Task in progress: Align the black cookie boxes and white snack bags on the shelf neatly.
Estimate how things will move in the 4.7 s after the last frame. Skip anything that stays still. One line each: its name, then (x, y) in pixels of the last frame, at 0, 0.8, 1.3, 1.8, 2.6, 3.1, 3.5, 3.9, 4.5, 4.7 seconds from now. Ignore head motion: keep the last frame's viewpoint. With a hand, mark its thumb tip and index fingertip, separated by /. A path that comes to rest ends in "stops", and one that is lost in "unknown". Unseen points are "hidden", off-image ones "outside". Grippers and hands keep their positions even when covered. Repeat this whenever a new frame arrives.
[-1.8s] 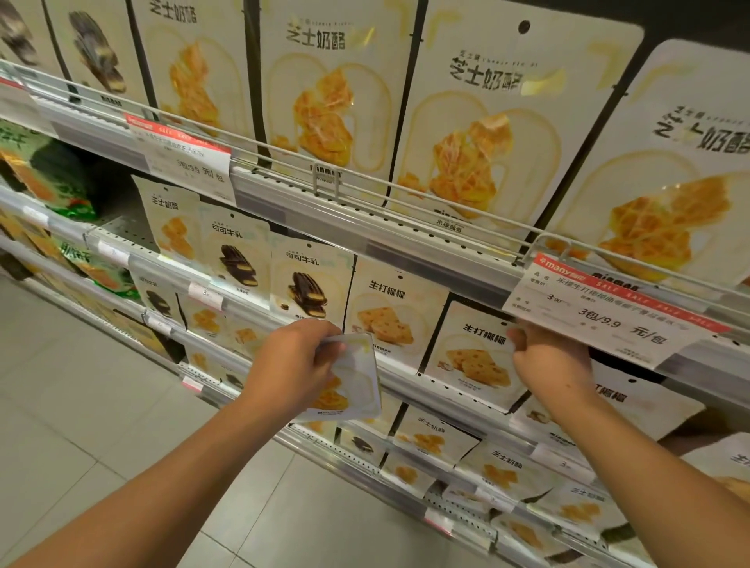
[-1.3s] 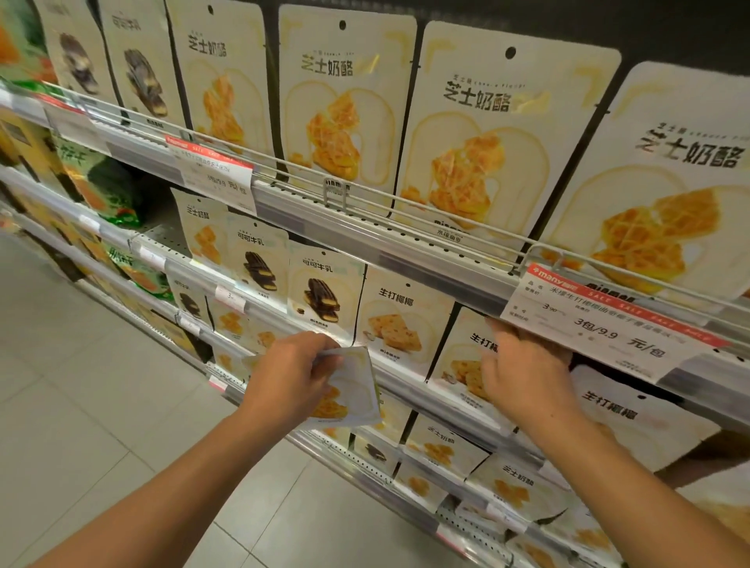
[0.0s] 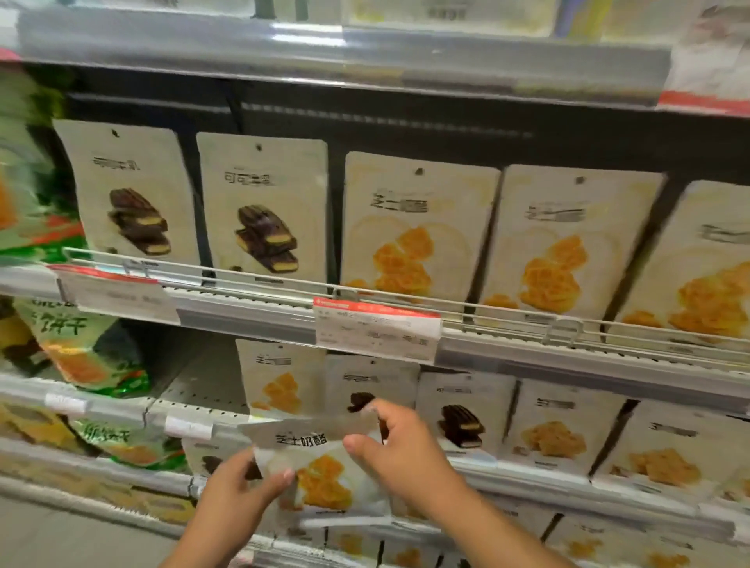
white cheese snack bag: (319, 471) (179, 366) (197, 377) (187, 379) (186, 380) (187, 380) (186, 379) (184, 380) (164, 375) (164, 375)
left hand: (292, 477)/(286, 472) (152, 372)/(150, 365) (166, 383)/(167, 367) (175, 389)/(172, 380) (173, 397)/(170, 397) (174, 401)/(169, 401) (171, 402)/(171, 397) (168, 400)/(170, 395) (159, 394)/(148, 404) (242, 435)/(230, 452)
right hand: (341, 438)/(350, 432) (207, 359)/(212, 371) (224, 352)/(237, 342) (230, 369)/(236, 369) (213, 354)/(222, 363) (208, 356)/(221, 355) (211, 370)/(208, 383) (215, 367)/(210, 383) (228, 388)/(230, 375) (300, 482)/(299, 474)

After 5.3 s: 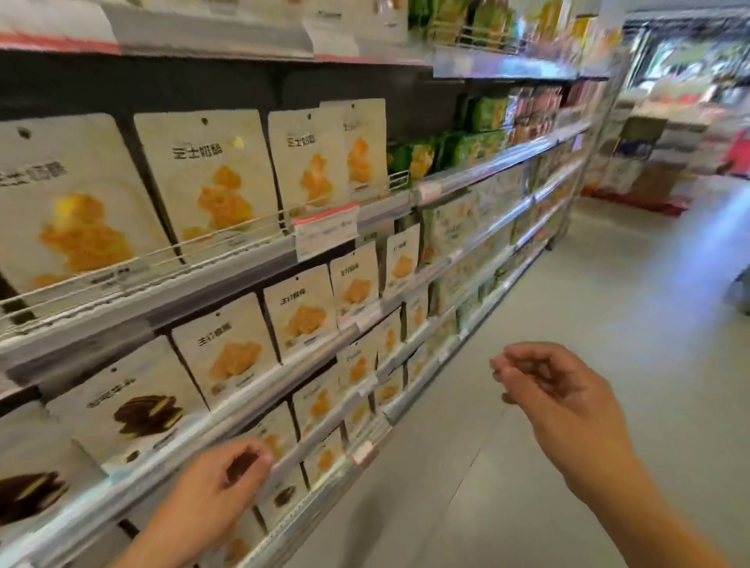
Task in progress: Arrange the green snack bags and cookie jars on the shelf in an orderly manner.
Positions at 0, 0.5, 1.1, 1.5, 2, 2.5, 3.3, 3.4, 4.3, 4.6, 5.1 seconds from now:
green cracker pack: (420, 158) (420, 158) (420, 158) (416, 155) (436, 152) stops
green cracker pack: (398, 162) (398, 162) (398, 162) (402, 161) (392, 164) (386, 151) (409, 147) (414, 146) (374, 167) (382, 158) (404, 122)
left hand: (275, 457)/(280, 457) (414, 249)/(420, 247) (442, 183)/(447, 183) (409, 162)/(405, 142) (398, 159)/(396, 143) (395, 136)/(388, 131) (415, 143)/(416, 137) (423, 141)/(422, 137) (388, 164)/(375, 159) (398, 159)/(388, 144) (415, 119)/(401, 115)
right hand: (495, 365)/(501, 352) (492, 281)/(492, 263) (468, 169)/(468, 162) (420, 151)/(413, 134) (442, 149)/(434, 138) (446, 150)/(439, 139) (451, 133)/(440, 135) (452, 132)/(441, 135) (453, 134)/(444, 136) (453, 134)/(444, 137) (432, 127)/(418, 111)

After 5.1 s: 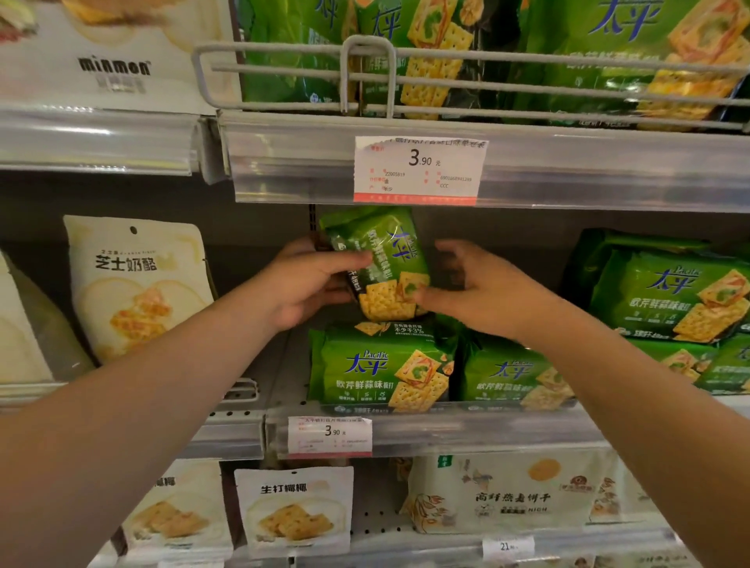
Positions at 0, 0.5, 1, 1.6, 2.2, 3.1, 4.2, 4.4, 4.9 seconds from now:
green cracker pack: (377, 262) (364, 301) (396, 316) (399, 317) (401, 314) (375, 311) stops
green cracker pack: (295, 49) (295, 49) (295, 49) (295, 49) (295, 49) (295, 49) (288, 49) (290, 50) (301, 67)
left hand: (373, 265)/(369, 248) (349, 281)/(342, 235) (406, 346)/(394, 294) (400, 376)/(405, 307) (415, 375)/(413, 299) (343, 155)/(294, 59) (326, 19)/outside (312, 14)/outside (311, 1)/outside
right hand: (413, 293)/(427, 246) (380, 308)/(371, 269) (465, 300)/(453, 297) (463, 297)/(460, 304) (466, 296)/(474, 316) (462, 124)/(474, 54) (490, 10)/outside (501, 11)/outside (505, 20)/outside

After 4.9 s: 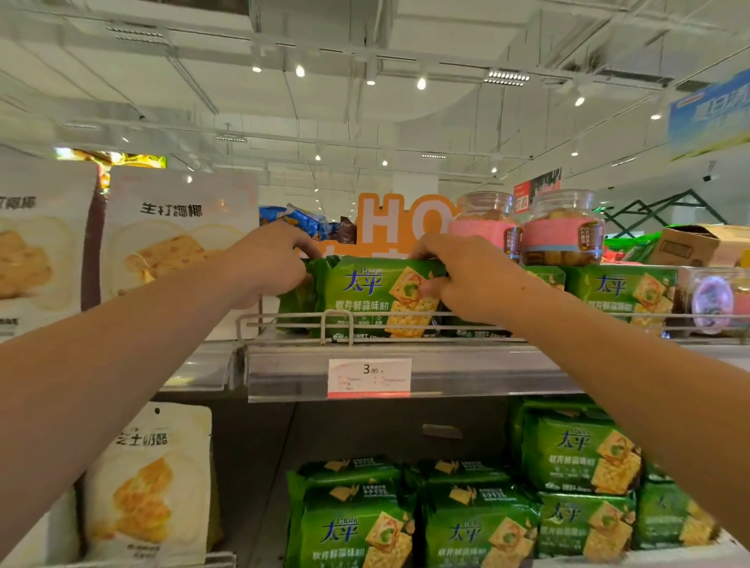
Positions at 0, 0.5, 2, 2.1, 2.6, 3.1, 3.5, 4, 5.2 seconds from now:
pink-label cookie jar: (485, 227) (485, 227) (485, 227) (485, 227) (485, 227) (485, 227) (485, 227) (488, 233) outside
pink-label cookie jar: (562, 228) (562, 228) (562, 228) (562, 228) (562, 228) (562, 228) (562, 228) (565, 232) outside
left hand: (306, 273)/(324, 253) (333, 239)/(340, 247) (389, 300)/(362, 254) (389, 294)/(347, 228) (477, 363)/(467, 317) (482, 318)/(470, 316) (485, 313)/(474, 322) (522, 216)/(487, 189) outside
right hand: (415, 290)/(405, 261) (411, 285)/(405, 263) (419, 288)/(417, 258) (421, 287)/(421, 251) (539, 362)/(534, 311) (547, 364)/(537, 317) (552, 362)/(535, 313) (576, 200)/(579, 176) outside

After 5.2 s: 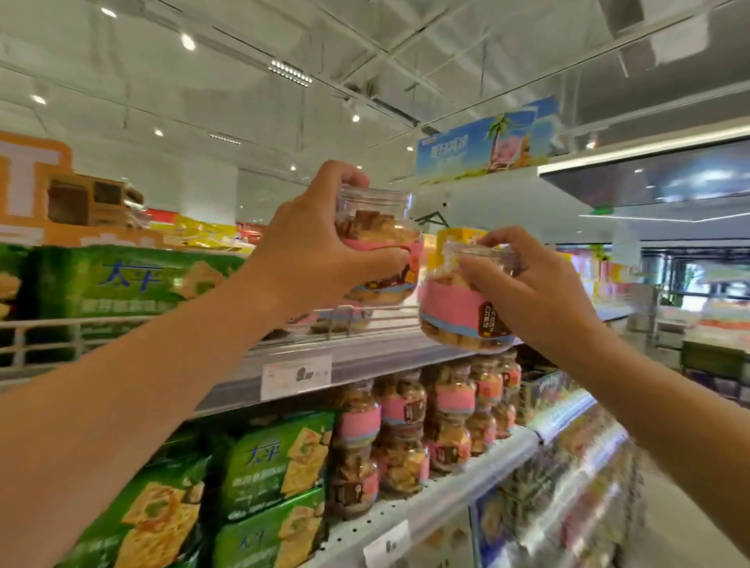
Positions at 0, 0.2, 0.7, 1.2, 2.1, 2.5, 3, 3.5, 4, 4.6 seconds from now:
pink-label cookie jar: (373, 246) (455, 266) (461, 261) (410, 277) (398, 295) (397, 301) stops
pink-label cookie jar: (469, 299) (554, 320) (531, 290) (455, 273) (437, 296) stops
left hand: (417, 255)/(378, 179) (484, 271)/(446, 213) (480, 268)/(454, 226) (435, 283)/(415, 256) (418, 298)/(394, 257) (420, 255)/(395, 242) (321, 266)/(299, 246) (328, 305)/(286, 250) (319, 244)/(268, 272) (300, 264)/(301, 261)
right hand: (470, 255)/(477, 242) (557, 284)/(555, 267) (536, 264)/(533, 252) (456, 253)/(459, 242) (436, 273)/(434, 261) (439, 267)/(434, 253) (385, 272)/(374, 252) (332, 270)/(324, 256) (337, 263)/(327, 257) (337, 264)/(323, 253)

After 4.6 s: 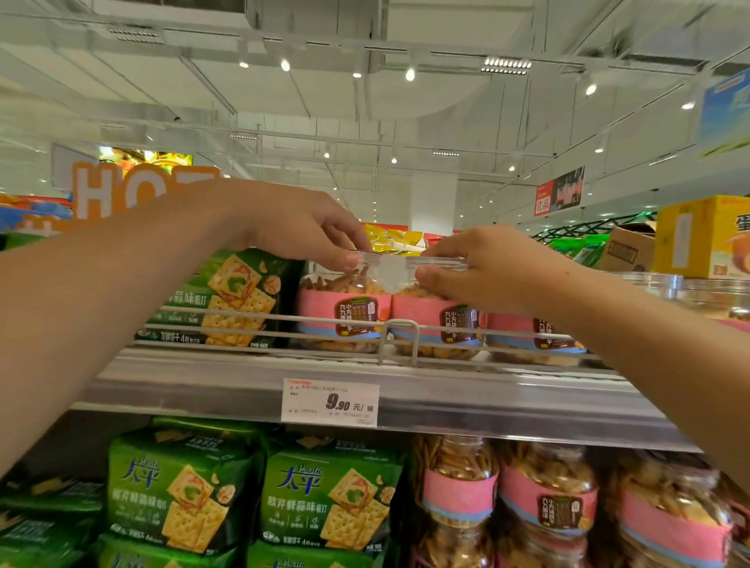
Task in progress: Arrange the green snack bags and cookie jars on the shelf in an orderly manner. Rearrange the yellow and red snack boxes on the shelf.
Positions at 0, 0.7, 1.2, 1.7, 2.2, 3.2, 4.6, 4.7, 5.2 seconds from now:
pink-label cookie jar: (343, 305) (352, 223) (549, 205) (548, 217) stops
pink-label cookie jar: (438, 310) (455, 239) (667, 207) (643, 223) (646, 223) (634, 222) stops
left hand: (360, 263)/(373, 259) (393, 183)/(390, 163) (582, 161)/(571, 149) (575, 174)/(540, 150) (573, 184)/(538, 172) (601, 163)/(560, 105) outside outside outside
right hand: (413, 263)/(415, 250) (438, 186)/(442, 187) (640, 146)/(645, 161) (616, 176)/(618, 189) (623, 176)/(628, 191) (652, 186)/(676, 141) outside outside outside

